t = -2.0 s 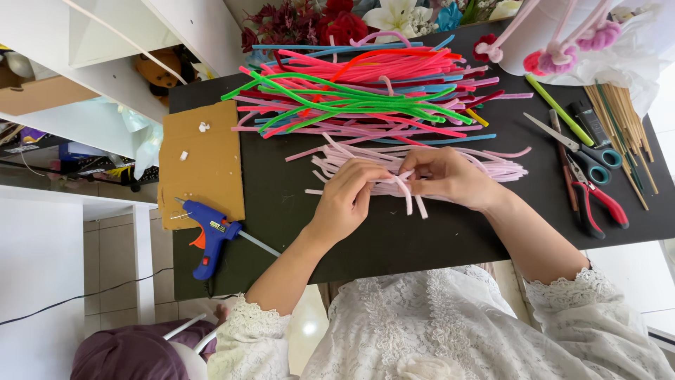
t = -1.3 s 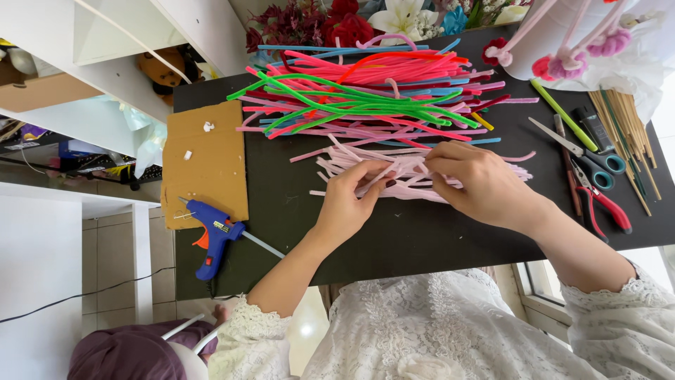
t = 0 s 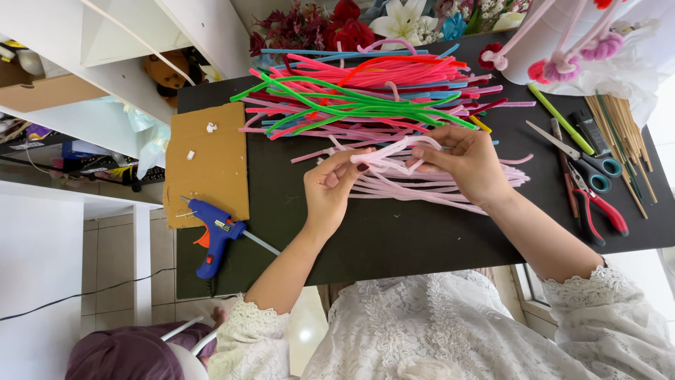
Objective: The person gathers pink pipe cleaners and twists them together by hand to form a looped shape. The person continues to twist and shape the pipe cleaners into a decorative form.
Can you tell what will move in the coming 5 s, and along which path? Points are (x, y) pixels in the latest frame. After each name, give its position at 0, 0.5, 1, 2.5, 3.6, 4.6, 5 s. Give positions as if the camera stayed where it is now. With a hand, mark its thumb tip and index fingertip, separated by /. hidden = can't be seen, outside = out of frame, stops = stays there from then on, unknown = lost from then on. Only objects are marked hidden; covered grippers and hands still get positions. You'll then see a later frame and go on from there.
folded bunch of pale pink pipe cleaners: (394, 153) (379, 179) (383, 188) (391, 202) (381, 207) (379, 192) (377, 194)
left hand: (365, 162)/(368, 151) (359, 155)/(363, 146) (364, 158)/(372, 154) (379, 168)/(388, 166) (388, 177)/(388, 175) (374, 159)/(378, 157) (375, 162)/(378, 159)
right hand: (413, 154)/(416, 140) (426, 180)/(419, 158) (386, 193)/(393, 173) (421, 250)/(401, 236) (378, 220)/(380, 214) (407, 216)/(398, 198) (400, 221)/(396, 203)

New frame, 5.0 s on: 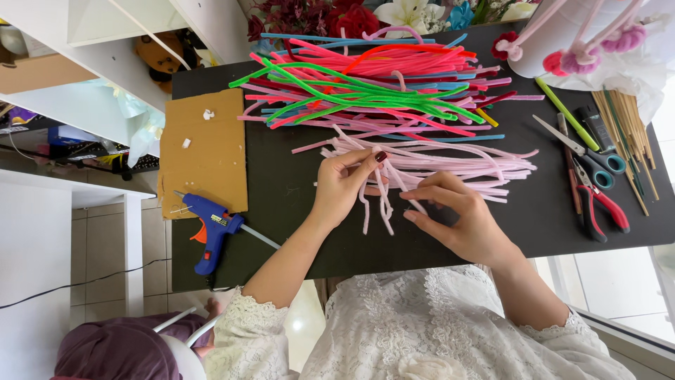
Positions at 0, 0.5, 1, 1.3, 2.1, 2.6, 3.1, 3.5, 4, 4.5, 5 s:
folded bunch of pale pink pipe cleaners: (385, 188) (383, 187) (374, 176) (375, 178) (381, 184) (384, 187) (380, 186) (382, 193) (390, 198) (385, 193) (385, 193)
left hand: (384, 155)/(387, 152) (383, 153)/(386, 149) (365, 152)/(369, 142) (365, 149)/(369, 141) (365, 147)/(370, 146) (368, 145)/(374, 149) (367, 146)/(369, 151) (373, 149)/(373, 153) (384, 156)/(386, 159) (373, 150)/(373, 153) (375, 152)/(375, 155)
right hand: (408, 216)/(404, 198) (386, 211)/(380, 214) (388, 205)/(380, 208) (394, 212)/(386, 212) (419, 192)/(413, 181) (412, 214)/(403, 223) (400, 229)/(397, 226) (400, 228)/(394, 235) (392, 200)/(378, 203) (402, 220)/(386, 220) (401, 220)/(383, 224)

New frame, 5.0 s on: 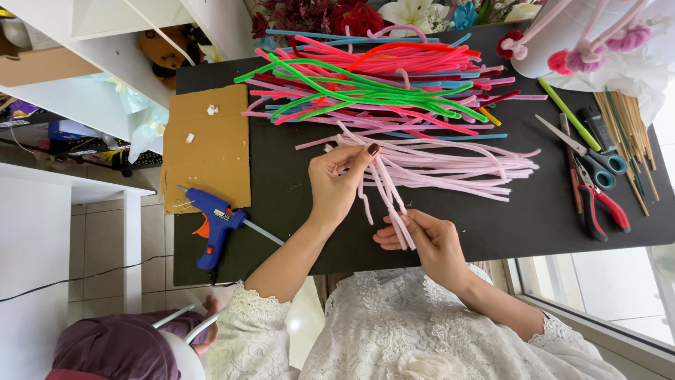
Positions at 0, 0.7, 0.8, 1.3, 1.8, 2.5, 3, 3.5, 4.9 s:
folded bunch of pale pink pipe cleaners: (387, 190) (392, 197) (394, 197) (391, 188) (397, 188) (392, 175) (389, 170) (388, 170) (414, 178)
left hand: (378, 149)/(378, 152) (379, 147)/(382, 158) (378, 149)/(381, 160) (374, 147)/(377, 154) (388, 157)/(388, 155) (389, 153)/(404, 151) (396, 163)/(401, 155) (402, 172)/(404, 151) (401, 184)/(408, 166)
right hand: (403, 217)/(384, 220) (412, 189)/(402, 175) (388, 215)/(373, 215) (389, 225)/(388, 227) (411, 176)/(398, 161) (393, 182)/(390, 204) (391, 180)/(388, 201) (413, 183)/(412, 205) (436, 170)/(449, 196)

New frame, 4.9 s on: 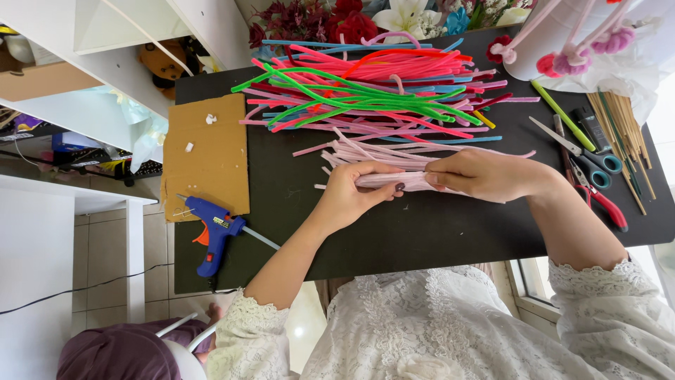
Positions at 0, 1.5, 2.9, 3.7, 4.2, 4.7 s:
folded bunch of pale pink pipe cleaners: (409, 180) (402, 175) (403, 181) (406, 194) (411, 207) (405, 183)
left hand: (397, 188)/(403, 170) (391, 178)/(389, 168) (400, 183)/(399, 176) (399, 204)/(404, 192) (403, 216)/(409, 209) (401, 196)/(405, 185)
right hand: (431, 173)/(445, 198) (425, 168)/(432, 190) (409, 183)/(409, 174) (419, 202)/(412, 205) (424, 223)/(420, 223) (410, 188)/(418, 179)

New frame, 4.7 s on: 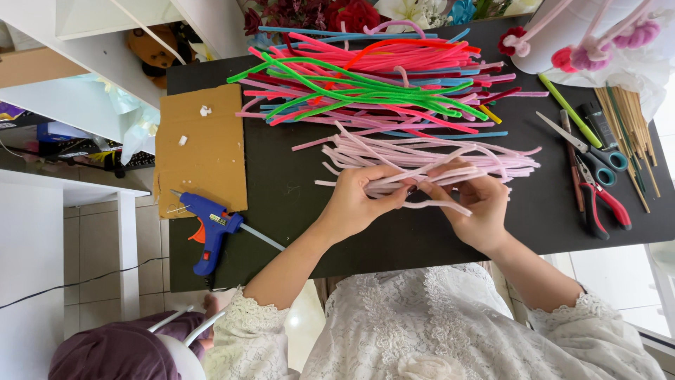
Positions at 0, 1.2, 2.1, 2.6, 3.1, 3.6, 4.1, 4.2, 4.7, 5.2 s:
folded bunch of pale pink pipe cleaners: (411, 180) (412, 174) (398, 155) (400, 157) (404, 158) (402, 160) (402, 163) (405, 161) (394, 151) (388, 154)
left hand: (406, 195)/(412, 183) (408, 181)/(412, 172) (397, 159)/(399, 156) (399, 159)/(399, 153) (404, 172)/(405, 164) (406, 181)/(407, 170) (403, 177)/(405, 169) (402, 174)/(406, 169) (397, 165)/(397, 154) (359, 146)/(367, 145)
right hand: (416, 186)/(425, 177) (416, 173)/(463, 148) (405, 152)/(427, 144) (407, 170)/(415, 165) (415, 160)/(422, 156) (416, 169)/(417, 172) (415, 169)/(419, 172) (415, 168)/(422, 173) (406, 162)/(402, 161) (410, 144)/(404, 145)

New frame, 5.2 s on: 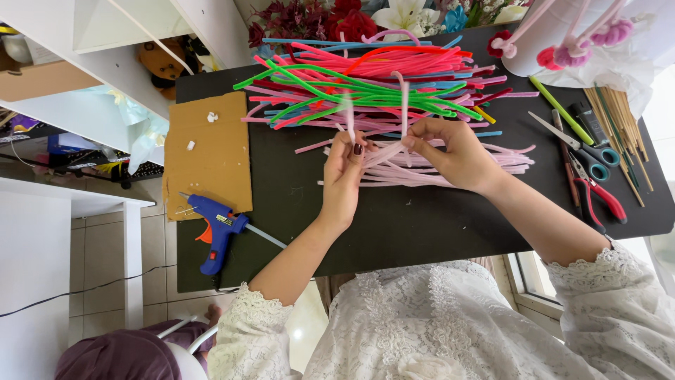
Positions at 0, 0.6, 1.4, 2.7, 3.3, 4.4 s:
folded bunch of pale pink pipe cleaners: (386, 152) (402, 158) (395, 174) (389, 174) (383, 167) (391, 168)
left hand: (358, 144)/(366, 143) (392, 162)/(394, 152) (397, 170)/(391, 159) (392, 169)/(383, 152) (385, 159)/(355, 150) (388, 157)/(389, 158)
right hand: (407, 142)/(401, 143) (414, 152)/(406, 151) (407, 167)/(404, 155) (397, 163)/(402, 162) (391, 163)/(391, 156) (400, 158)/(398, 139)

